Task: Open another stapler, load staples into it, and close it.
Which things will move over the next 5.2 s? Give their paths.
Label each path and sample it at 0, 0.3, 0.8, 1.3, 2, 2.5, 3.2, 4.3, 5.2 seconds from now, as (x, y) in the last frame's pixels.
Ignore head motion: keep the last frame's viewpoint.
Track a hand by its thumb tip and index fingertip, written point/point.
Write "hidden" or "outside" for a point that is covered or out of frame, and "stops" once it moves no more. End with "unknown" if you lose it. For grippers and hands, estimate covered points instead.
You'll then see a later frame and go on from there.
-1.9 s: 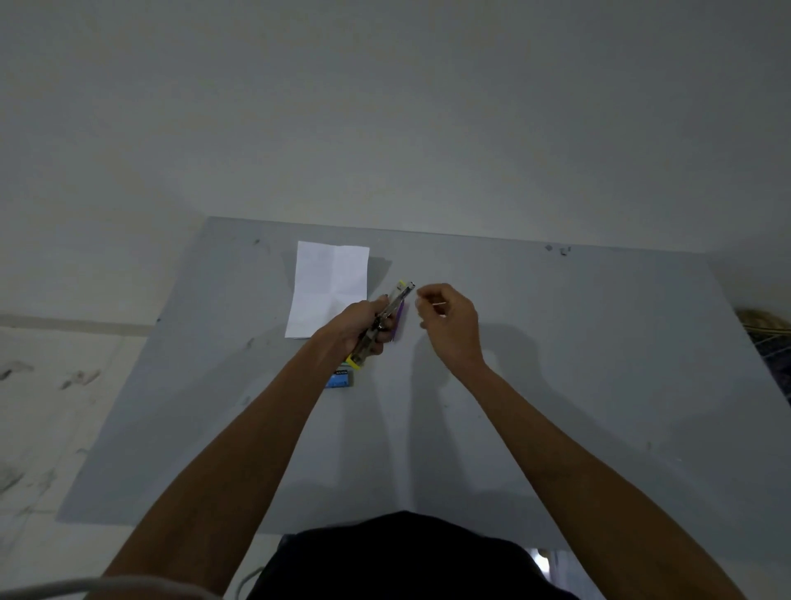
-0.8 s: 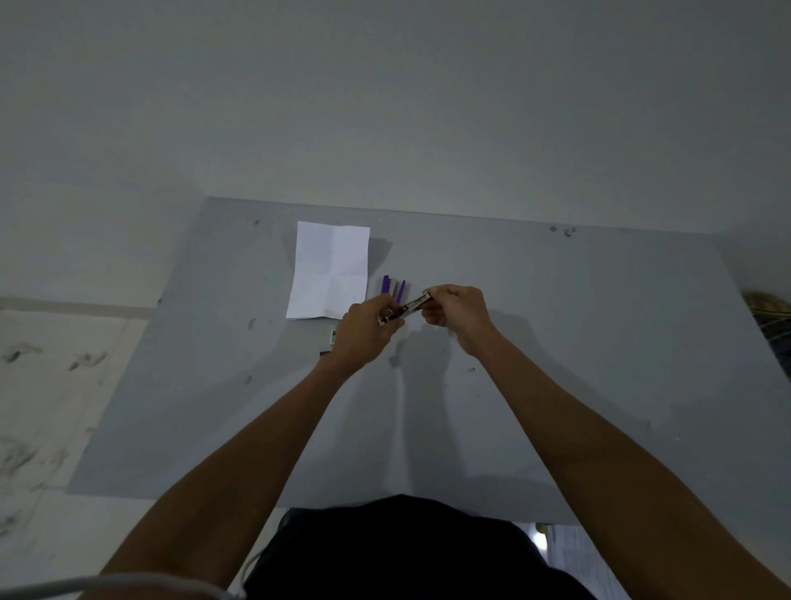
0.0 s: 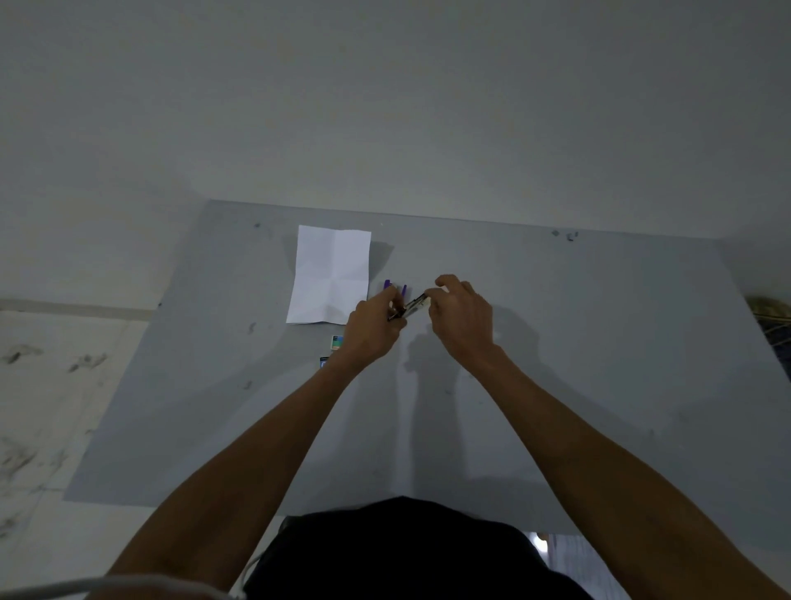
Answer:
yellow metal stapler: (404, 310) (403, 311) (415, 299) (427, 284) (448, 290) (439, 277) (444, 279) (433, 282) (421, 329)
left hand: (406, 318)/(400, 309) (406, 318)/(400, 309) (399, 312)/(406, 299) (413, 297)/(420, 302) (430, 282)/(436, 283) (412, 284)/(420, 278) (403, 297)/(419, 291) (412, 284)/(422, 279) (421, 343)/(412, 329)
right hand: (439, 305)/(432, 299) (437, 309)/(423, 300) (446, 290)/(426, 298) (454, 287)/(421, 280) (469, 286)/(445, 281) (435, 286)/(441, 277) (470, 274)/(439, 276) (439, 285)/(443, 284) (475, 377)/(472, 376)

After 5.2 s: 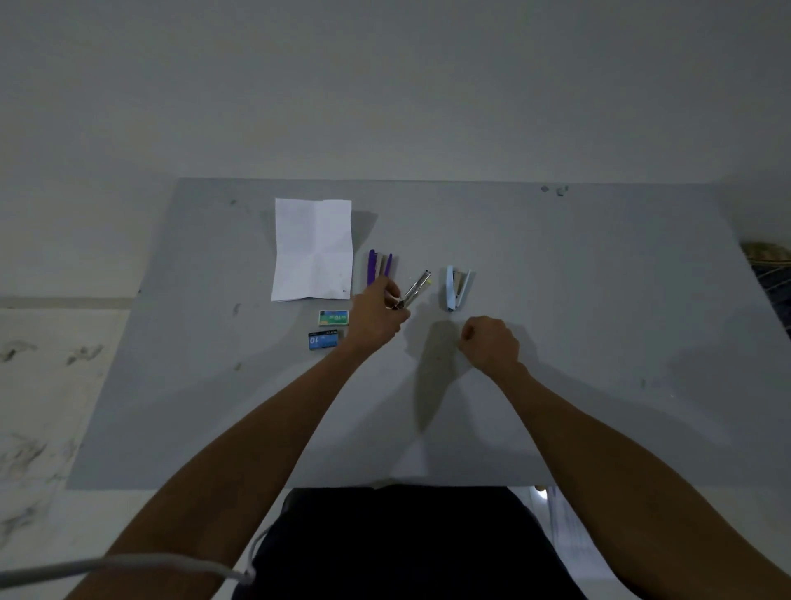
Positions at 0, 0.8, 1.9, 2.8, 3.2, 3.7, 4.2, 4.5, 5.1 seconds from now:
yellow metal stapler: (407, 298) (404, 335) (391, 345) stops
blue staple box: (324, 339) (324, 339) (361, 286) (372, 267) (367, 268) (371, 266) (365, 261) stops
left hand: (408, 313)/(398, 299) (395, 340)/(395, 333) (366, 295)/(363, 276) (370, 269)/(368, 270) (364, 268)/(362, 269) (368, 266)/(366, 268) (363, 261)/(361, 263) stops
right hand: (466, 343)/(463, 342) (447, 340)/(444, 342) (378, 286)/(377, 279) (397, 263)/(395, 259) (399, 263)/(399, 261) (397, 262)/(399, 264) (397, 252)/(401, 254) (387, 253)/(394, 253) (405, 239)/(403, 244)

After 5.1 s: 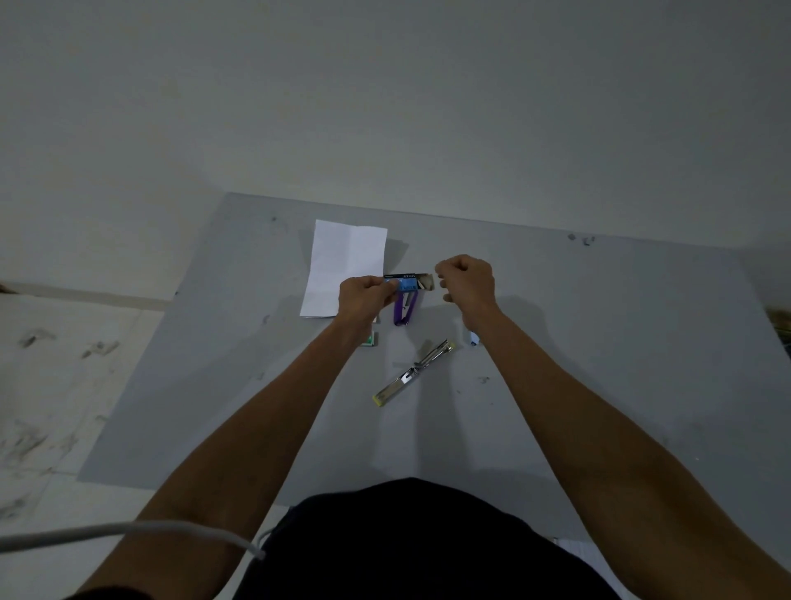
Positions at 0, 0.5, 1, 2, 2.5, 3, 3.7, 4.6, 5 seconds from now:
yellow metal stapler: (414, 371) (414, 371) (414, 371) (414, 371) (425, 360) (422, 323) (425, 298) stops
blue staple box: (403, 282) (409, 289) (374, 317) (371, 335) (370, 344) stops
strip of staples: hidden hidden (409, 312) (438, 328) (453, 336) (470, 300) (452, 292) stops
left hand: (395, 285)/(394, 287) (401, 286)/(395, 287) (375, 310)/(363, 308) (383, 359)/(378, 338) (416, 362)/(419, 358) (419, 336)/(414, 332) (422, 312)/(414, 306) stops
right hand: (440, 270)/(437, 274) (427, 286)/(435, 287) (416, 323)/(404, 314) (450, 326)/(451, 323) (454, 333)/(457, 330) (454, 305)/(452, 301) (448, 296)/(445, 293) (448, 293)/(446, 287) (452, 295)/(443, 285)

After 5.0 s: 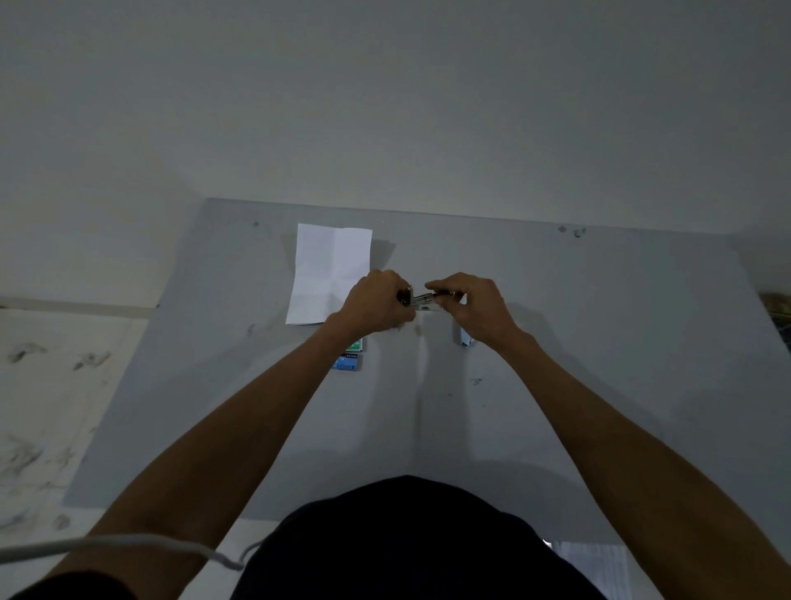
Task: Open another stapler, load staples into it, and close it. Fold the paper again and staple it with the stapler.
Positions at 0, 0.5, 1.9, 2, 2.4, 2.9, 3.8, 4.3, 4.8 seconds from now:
yellow metal stapler: (413, 299) (412, 298) (404, 308) (403, 307) (404, 308) (407, 308) (412, 306) (398, 279) (381, 272)
left hand: (409, 314)/(404, 310) (404, 311)/(399, 307) (406, 289)/(417, 296) (404, 288)/(415, 295) (405, 289)/(417, 297) (409, 296)/(419, 303) (395, 313)/(405, 324) (326, 290)/(321, 299) (308, 276)/(297, 272)
right hand: (439, 298)/(430, 287) (458, 290)/(445, 292) (422, 279)/(428, 282) (425, 280)/(424, 278) (433, 284)/(424, 279) (430, 269)/(431, 275) (415, 287)/(407, 291) (385, 277)/(386, 273) (367, 268)/(368, 273)

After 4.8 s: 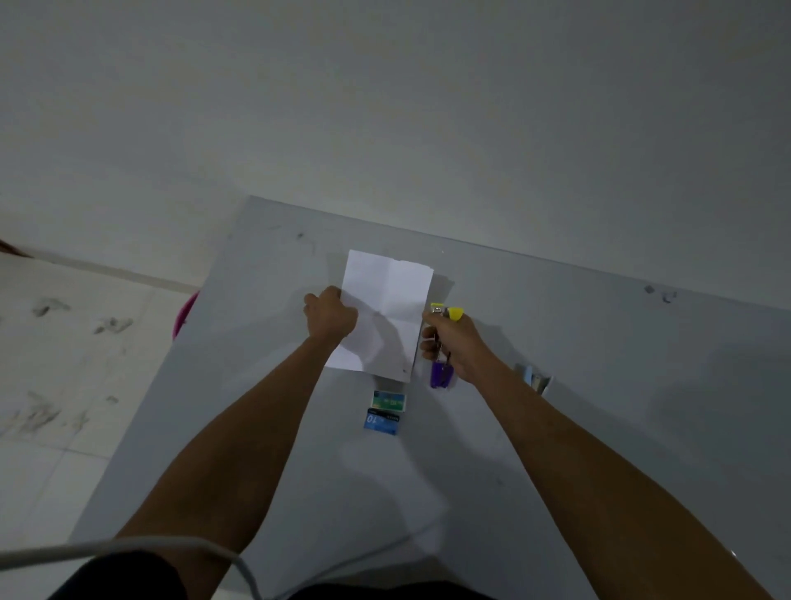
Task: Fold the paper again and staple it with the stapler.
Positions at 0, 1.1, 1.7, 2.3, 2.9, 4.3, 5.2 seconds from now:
yellow metal stapler: (441, 329) (552, 345) (585, 358) (551, 377) (522, 377) (514, 375) (493, 383)
white sheet of paper: (381, 314) (478, 336) (501, 323) (489, 293) (515, 313) (529, 321) (436, 307)
left hand: (352, 310)/(340, 300) (428, 305)/(455, 303) (470, 336)/(459, 312) (470, 310)/(463, 303) (490, 329)/(483, 319) (493, 337)/(483, 329) (416, 326)/(410, 314)
right hand: (423, 317)/(425, 324) (520, 325)/(513, 316) (545, 329)/(547, 330) (569, 315)/(519, 356) (527, 326)/(493, 343) (509, 343)/(500, 354) (482, 358)/(489, 372)

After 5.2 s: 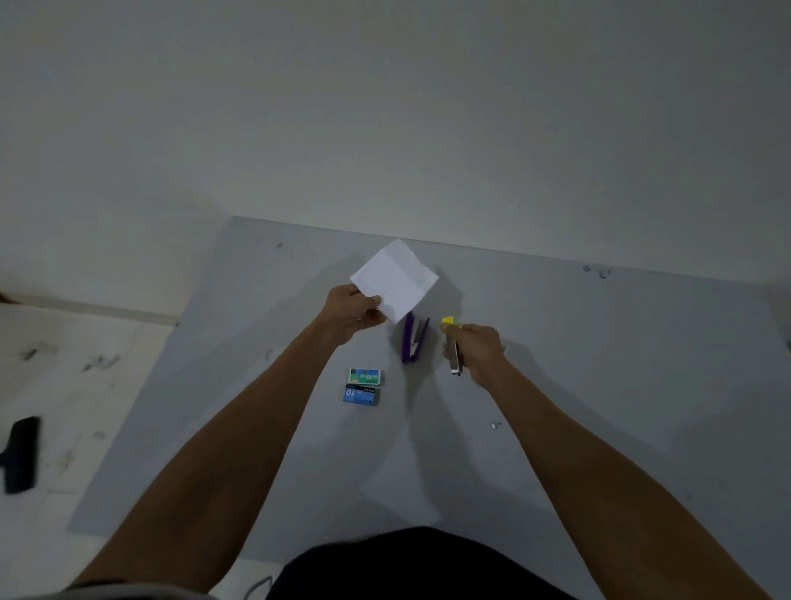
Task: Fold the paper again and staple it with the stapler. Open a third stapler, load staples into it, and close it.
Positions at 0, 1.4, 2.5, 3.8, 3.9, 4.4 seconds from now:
yellow metal stapler: (452, 348) (440, 357) stops
white sheet of paper: (394, 280) (372, 311) (370, 318) stops
light blue stapler: hidden (489, 346) (471, 314) (481, 327) (481, 327) (476, 331)
left hand: (381, 302)/(377, 296) (365, 336)/(329, 327) (456, 311)/(445, 303) (454, 318)/(473, 301) (454, 320)/(471, 304) (459, 330)/(469, 307)
right hand: (441, 327)/(448, 338) (476, 364)/(506, 351) (480, 308)/(473, 308) (482, 315)/(474, 309) (481, 318)/(472, 311) (477, 320)/(469, 314)

